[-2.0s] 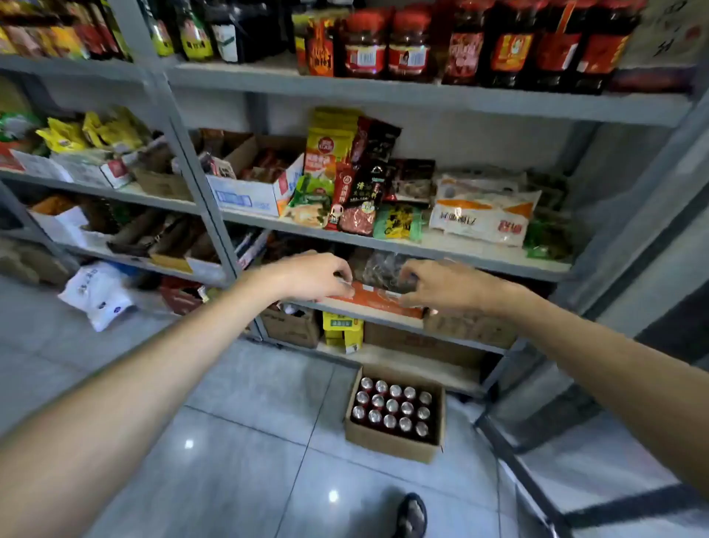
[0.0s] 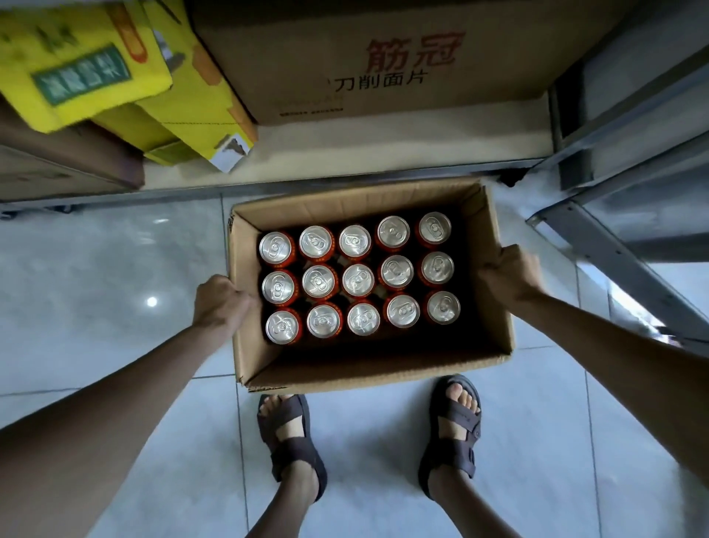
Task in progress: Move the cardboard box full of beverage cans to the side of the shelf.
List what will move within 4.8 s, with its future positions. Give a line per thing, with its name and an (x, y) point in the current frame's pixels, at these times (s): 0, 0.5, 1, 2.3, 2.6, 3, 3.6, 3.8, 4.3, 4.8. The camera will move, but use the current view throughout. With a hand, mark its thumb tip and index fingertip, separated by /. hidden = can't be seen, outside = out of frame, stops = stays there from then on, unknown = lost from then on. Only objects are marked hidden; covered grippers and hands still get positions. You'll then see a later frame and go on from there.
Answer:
open cardboard box of cans: (369, 286) (153, 431) hidden hidden hidden hidden hidden hidden hidden hidden
right hand: (490, 272)/(500, 280) (378, 340)/(408, 381) unknown

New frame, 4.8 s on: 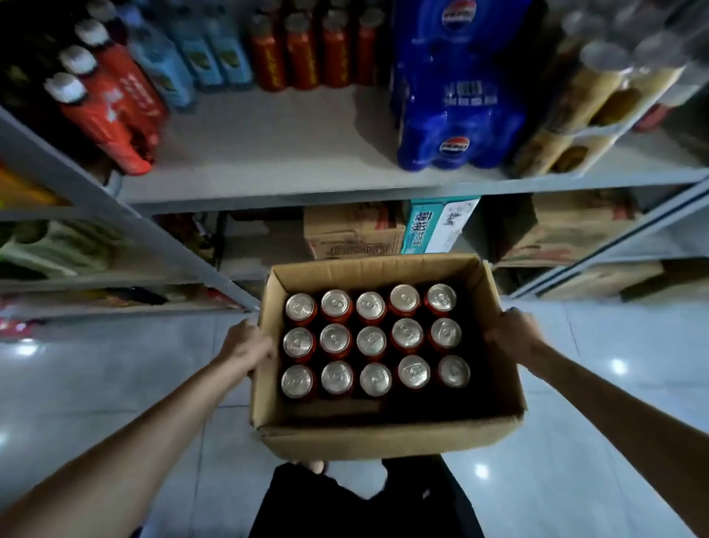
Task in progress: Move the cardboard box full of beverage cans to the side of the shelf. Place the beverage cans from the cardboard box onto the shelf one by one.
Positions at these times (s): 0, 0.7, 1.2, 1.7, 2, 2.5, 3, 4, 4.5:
open cardboard box of cans: (382, 355) (413, 349) (397, 337) stops
red beverage can: (297, 382) (297, 382) (297, 382) (297, 382) (297, 382) (358, 346) (364, 339) (283, 203) (179, 28)
left hand: (269, 350)/(262, 337) (345, 353)/(339, 350) (346, 344)/(338, 342) (348, 341)/(347, 340) (346, 337)/(348, 338) (346, 337)/(345, 339) (344, 344)/(347, 337) (350, 268)/(363, 223) (270, 137)/(267, 102)
right hand: (492, 338)/(496, 341) (468, 360)/(470, 363) (440, 342)/(443, 346) (436, 337)/(440, 328) (361, 347)/(358, 343) (359, 353)/(360, 347) (359, 352)/(370, 343) (371, 209)/(395, 185) (230, 111)/(281, 97)

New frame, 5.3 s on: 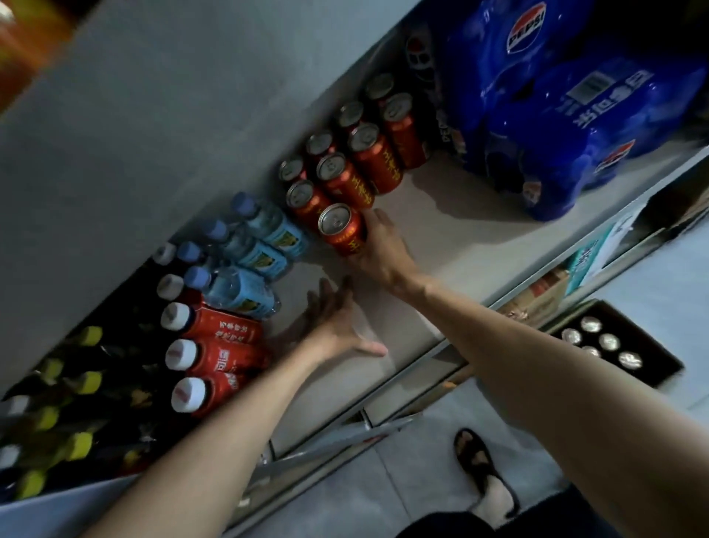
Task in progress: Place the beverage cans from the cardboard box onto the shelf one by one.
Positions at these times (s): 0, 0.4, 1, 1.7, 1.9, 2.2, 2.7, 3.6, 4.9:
red beverage can: (345, 230) (338, 230) stops
red beverage can: (576, 396) (576, 396) (576, 396) (576, 396) (576, 396) (576, 396) (570, 400) (647, 424) (380, 204)
left hand: (387, 349)/(341, 274) (386, 350)/(342, 274) (385, 348)/(340, 275) (578, 424)/(578, 409) (567, 438)/(559, 423) (527, 396)/(514, 395) (523, 392)/(518, 391) (632, 456)/(612, 393) (418, 358)/(368, 282)
right hand: (340, 256)/(354, 213) (338, 255)/(352, 215) (334, 256)/(349, 209) (620, 415)/(613, 405) (628, 450)/(628, 443) (570, 417)/(582, 403) (567, 395)/(571, 390) (665, 448)/(660, 414) (377, 228)/(384, 190)

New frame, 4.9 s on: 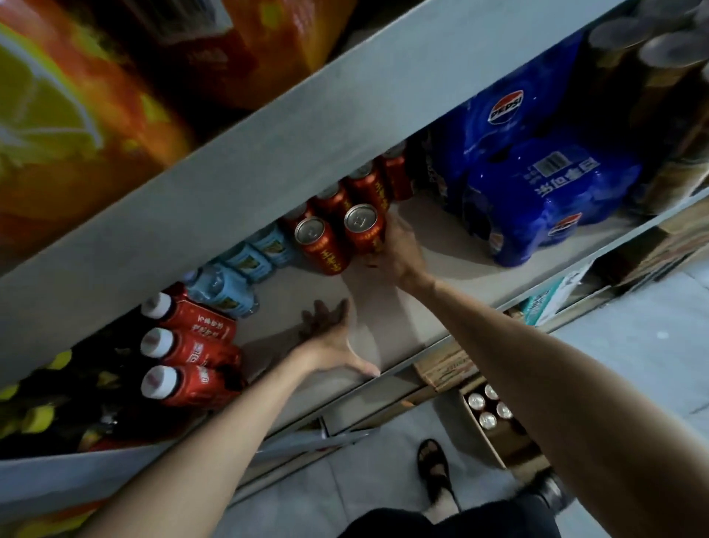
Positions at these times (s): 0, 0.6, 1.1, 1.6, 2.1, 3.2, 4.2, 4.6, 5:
red beverage can: (367, 230) (350, 222) (351, 221) (353, 227) stops
red beverage can: (487, 420) (487, 420) (487, 420) (487, 420) (487, 420) (490, 421) (673, 380) (558, 341) (423, 295)
left hand: (381, 374)/(345, 298) (379, 376)/(343, 300) (380, 375)/(344, 299) (379, 377)/(343, 299) (535, 398)/(539, 368) (466, 413)/(463, 407) (673, 434)/(643, 369) (559, 384)/(547, 328) (437, 345)/(417, 292)
right hand: (360, 251)/(372, 218) (349, 253)/(364, 215) (349, 248)/(362, 211) (361, 256)/(382, 214) (592, 402)/(586, 385) (485, 420)/(484, 416) outside/(690, 346) (594, 301)/(572, 277) (409, 290)/(435, 250)

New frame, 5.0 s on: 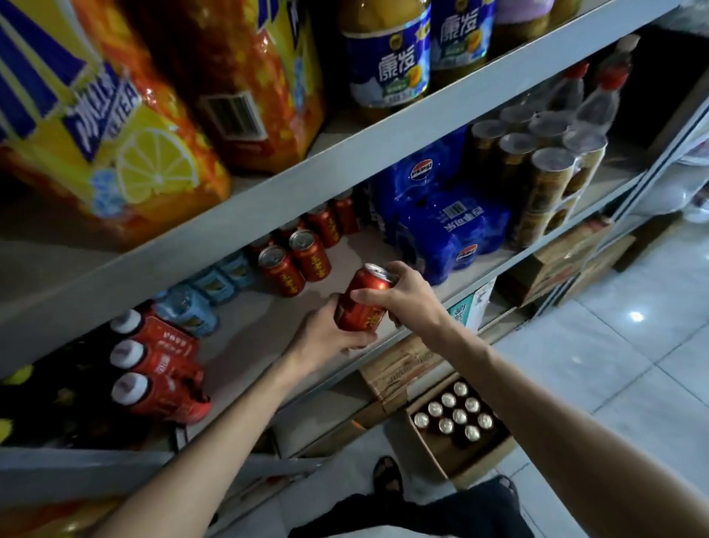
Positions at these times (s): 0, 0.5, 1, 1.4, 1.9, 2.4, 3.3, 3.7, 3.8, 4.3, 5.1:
red beverage can: (364, 300) (361, 272) (336, 238) stops
red beverage can: (445, 426) (445, 426) (445, 426) (445, 426) (445, 426) (445, 426) (444, 425) (450, 430) (459, 429) (524, 366) (386, 289)
left hand: (375, 337)/(360, 299) (357, 334)/(328, 292) (349, 354)/(320, 294) (349, 354)/(320, 294) (352, 331)/(328, 297) (490, 369)/(488, 366) (415, 435)/(408, 430) (425, 440)/(413, 423) (442, 443)/(430, 416) (524, 394)/(508, 355) (398, 327)/(384, 293)
right hand: (353, 293)/(373, 268) (352, 284)/(363, 250) (333, 255)/(341, 223) (335, 254)/(342, 225) (373, 274)/(367, 248) (506, 394)/(501, 386) (447, 429)/(446, 417) (445, 435)/(454, 424) (456, 428)/(465, 423) (543, 344)/(530, 361) (367, 285)/(396, 270)

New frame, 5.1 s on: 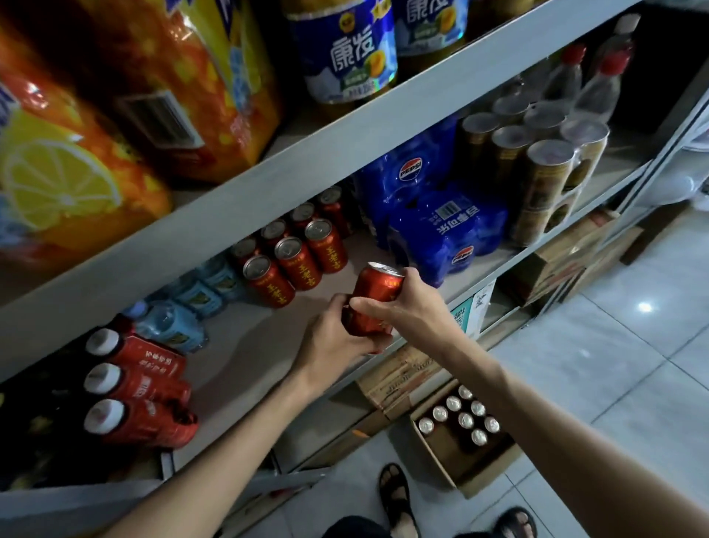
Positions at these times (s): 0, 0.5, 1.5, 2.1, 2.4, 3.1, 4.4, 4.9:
red beverage can: (373, 300) (363, 259) (355, 234) (353, 231) (351, 225) (350, 226) hidden hidden
left hand: (387, 341)/(373, 302) (355, 354)/(324, 295) (348, 366)/(326, 300) (350, 362)/(321, 301) (290, 304)/(274, 309) (298, 277)/(258, 280) (425, 449)/(421, 450) (438, 445)/(423, 425)
right hand: (351, 297)/(385, 278) (365, 272)/(373, 233) (354, 254)/(373, 242) (329, 259)/(364, 238) (325, 258)/(362, 236) (332, 258)/(360, 236) (476, 443)/(479, 427) (474, 445)/(482, 437)

